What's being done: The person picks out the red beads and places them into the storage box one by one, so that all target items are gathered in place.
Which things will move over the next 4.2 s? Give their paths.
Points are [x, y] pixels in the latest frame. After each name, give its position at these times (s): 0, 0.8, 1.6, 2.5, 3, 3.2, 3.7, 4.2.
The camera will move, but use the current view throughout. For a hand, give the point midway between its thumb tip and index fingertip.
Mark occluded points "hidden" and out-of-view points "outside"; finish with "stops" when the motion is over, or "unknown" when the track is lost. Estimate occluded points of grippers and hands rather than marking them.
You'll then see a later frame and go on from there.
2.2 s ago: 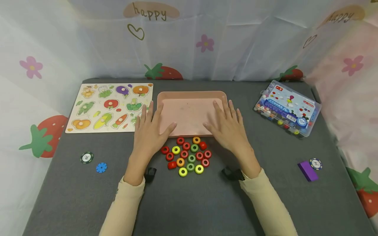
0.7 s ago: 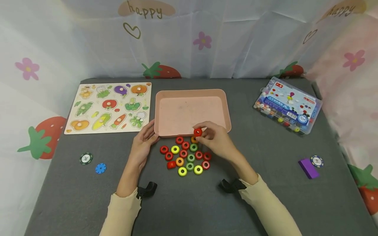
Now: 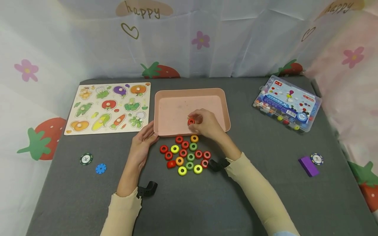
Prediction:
red bead: [207, 155] [206, 155] [205, 129] [198, 122] stops
red bead: [198, 154] [198, 154] [198, 154] [198, 154] [198, 154] [198, 154] [199, 150] [206, 120]
right hand: [187, 122] [203, 149] [202, 129] [195, 122] [195, 149] [196, 153] [197, 147] [202, 120]

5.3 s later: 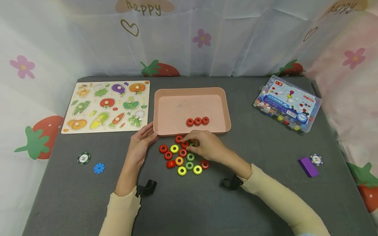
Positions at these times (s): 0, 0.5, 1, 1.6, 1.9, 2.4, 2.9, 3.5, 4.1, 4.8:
red bead: [185, 144] [181, 147] [179, 145] [194, 112] stops
red bead: [182, 153] [182, 153] [182, 153] [182, 153] [182, 153] [182, 153] [177, 157] [192, 114] [201, 111] [203, 113]
right hand: [182, 144] [182, 145] [177, 144] [190, 112] [190, 113] [177, 148] [175, 156] [190, 115] [198, 112] [184, 130]

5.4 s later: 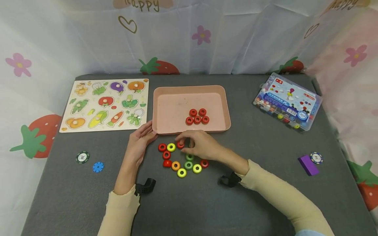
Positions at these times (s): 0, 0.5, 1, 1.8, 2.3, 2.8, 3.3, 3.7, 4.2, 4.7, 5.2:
red bead: [181, 144] [182, 148] [184, 123] stops
red bead: [162, 147] [162, 147] [162, 147] [162, 147] [162, 147] [162, 147] [177, 122] [185, 116] stops
right hand: [177, 145] [178, 145] [181, 123] [177, 129] [163, 146] [160, 145] [174, 122] [182, 116] [176, 125] [166, 151] [165, 156]

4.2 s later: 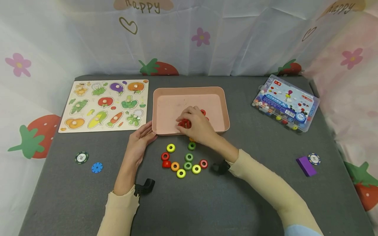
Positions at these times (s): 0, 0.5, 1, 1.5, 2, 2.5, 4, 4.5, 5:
red bead: [165, 156] [165, 156] [166, 158] [176, 133] [193, 113] [193, 117] stops
red bead: [204, 163] [204, 163] [204, 163] [204, 163] [204, 163] [204, 163] [198, 138] [199, 120] [197, 124]
right hand: [176, 125] [166, 151] [165, 156] [174, 133] [190, 117] [190, 118] [195, 135] [196, 119] [194, 121]

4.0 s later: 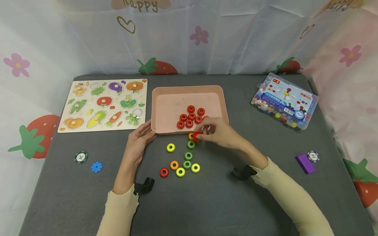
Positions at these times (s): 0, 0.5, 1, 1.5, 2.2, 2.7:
red bead: [197, 136] [198, 119] [196, 122] [195, 127] stops
red bead: [164, 172] [164, 172] [164, 172] [164, 172] [168, 160] [195, 117]
right hand: [194, 134] [195, 118] [193, 120] [170, 157] [166, 158] [191, 120]

